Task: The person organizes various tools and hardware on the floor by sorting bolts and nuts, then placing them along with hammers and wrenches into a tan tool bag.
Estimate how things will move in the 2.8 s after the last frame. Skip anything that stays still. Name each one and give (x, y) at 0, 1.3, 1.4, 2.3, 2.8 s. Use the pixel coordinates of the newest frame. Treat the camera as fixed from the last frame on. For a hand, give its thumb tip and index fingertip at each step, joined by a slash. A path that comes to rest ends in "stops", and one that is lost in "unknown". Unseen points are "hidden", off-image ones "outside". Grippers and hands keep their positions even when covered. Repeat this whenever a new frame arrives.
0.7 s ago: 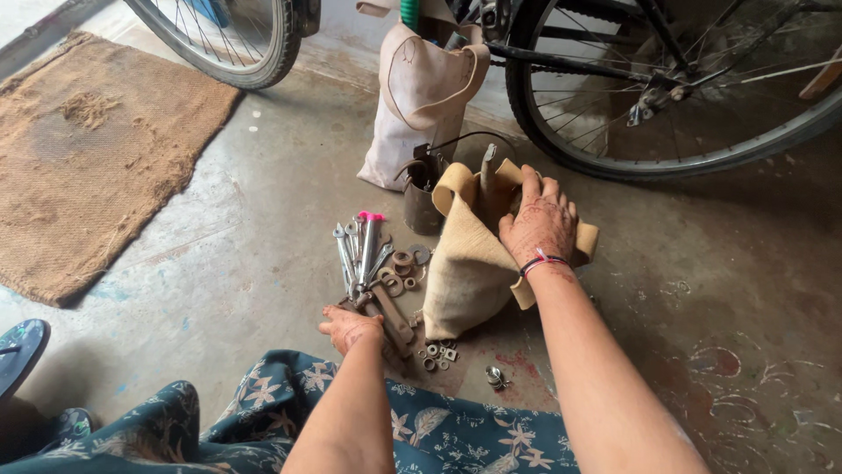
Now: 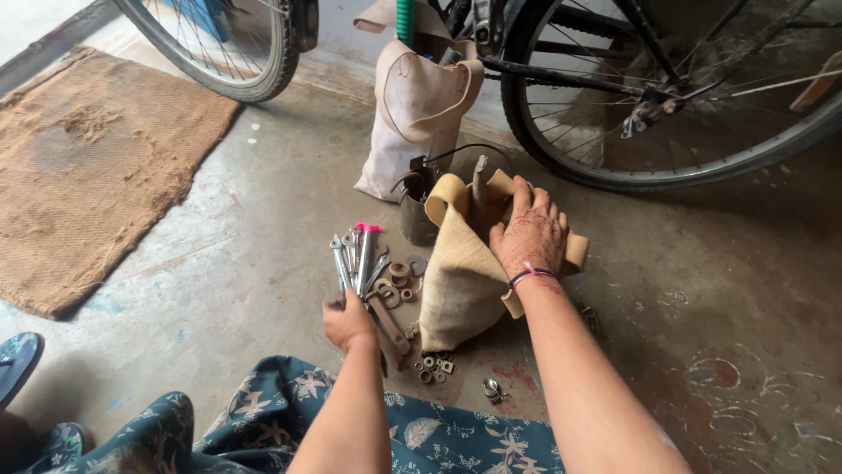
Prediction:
tan cloth tool bag: (471, 270) (485, 275) stops
rusty hammer: (358, 324) (496, 197) (506, 209) (480, 218) (508, 221)
left hand: (350, 288)/(343, 298) (529, 180)/(506, 186) (542, 212)/(512, 199) (472, 231)/(466, 175) (467, 236)/(458, 210)
right hand: (497, 227)/(519, 177) (501, 237)/(514, 183) (497, 233)/(515, 178) (472, 238)/(482, 206) (504, 227)/(514, 207)

